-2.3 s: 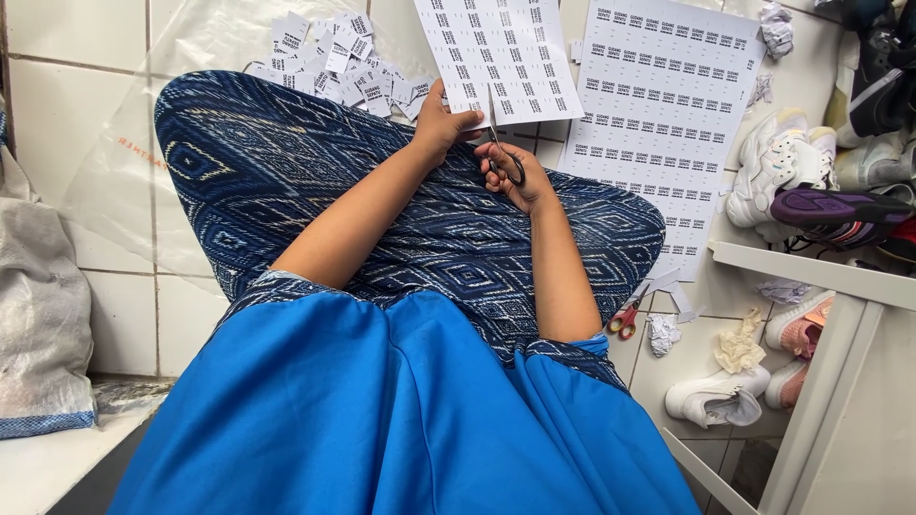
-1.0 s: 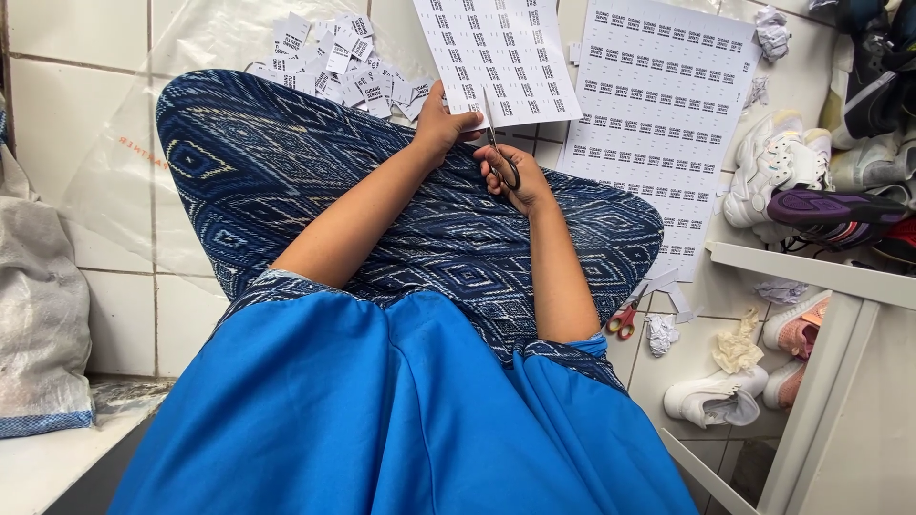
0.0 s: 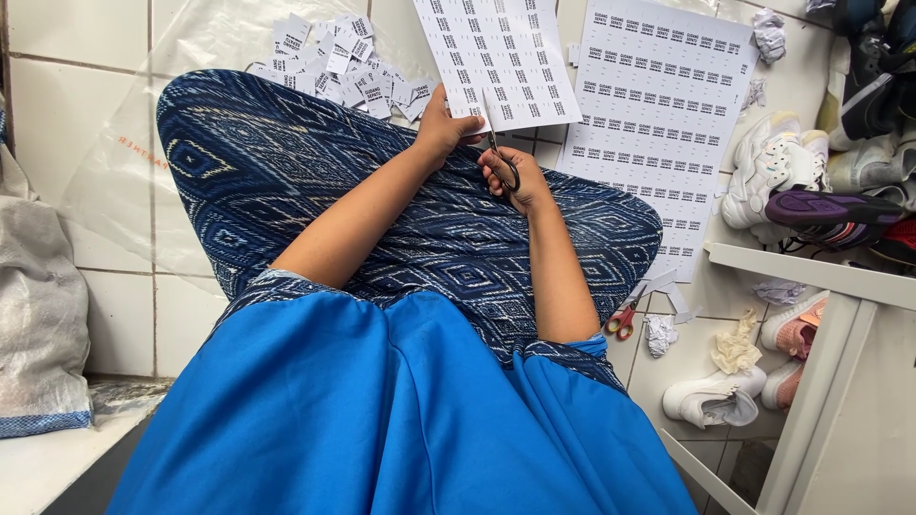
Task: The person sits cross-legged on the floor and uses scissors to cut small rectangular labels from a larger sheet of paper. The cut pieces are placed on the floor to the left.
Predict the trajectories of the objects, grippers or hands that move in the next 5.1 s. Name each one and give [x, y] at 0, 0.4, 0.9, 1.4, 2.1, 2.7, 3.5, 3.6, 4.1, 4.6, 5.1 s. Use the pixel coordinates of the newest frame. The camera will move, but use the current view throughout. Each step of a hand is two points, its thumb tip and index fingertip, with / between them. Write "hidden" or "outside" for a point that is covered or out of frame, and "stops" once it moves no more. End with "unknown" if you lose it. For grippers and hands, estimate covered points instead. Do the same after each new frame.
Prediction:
left hand: [482, 122]/[465, 88] [484, 126]/[468, 92] [485, 123]/[465, 94] [487, 123]/[468, 94] [488, 125]/[469, 99] [486, 122]/[467, 99] [484, 113]/[479, 114] stops
right hand: [480, 153]/[479, 163] [480, 151]/[477, 159] [481, 147]/[482, 160] [480, 148]/[483, 158] [484, 143]/[481, 160] [480, 147]/[484, 162] [482, 146]/[485, 164] [481, 147]/[485, 164] [476, 151]/[482, 165] [479, 156]/[475, 172] [494, 135]/[491, 170]

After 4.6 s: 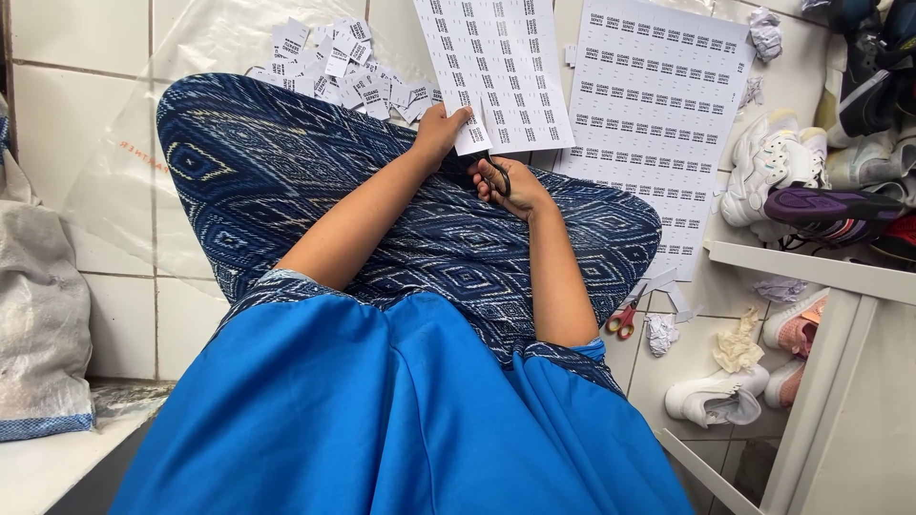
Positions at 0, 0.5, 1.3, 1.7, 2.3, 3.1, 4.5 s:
black-handled scissors: [490, 160] [507, 150] [505, 148] [504, 138] [501, 143] stops
right hand: [477, 157]/[474, 173] [492, 135]/[489, 170] [491, 135]/[489, 165] [495, 128]/[493, 151] [487, 134]/[486, 152] [485, 138]/[486, 156] [481, 139]/[486, 156]

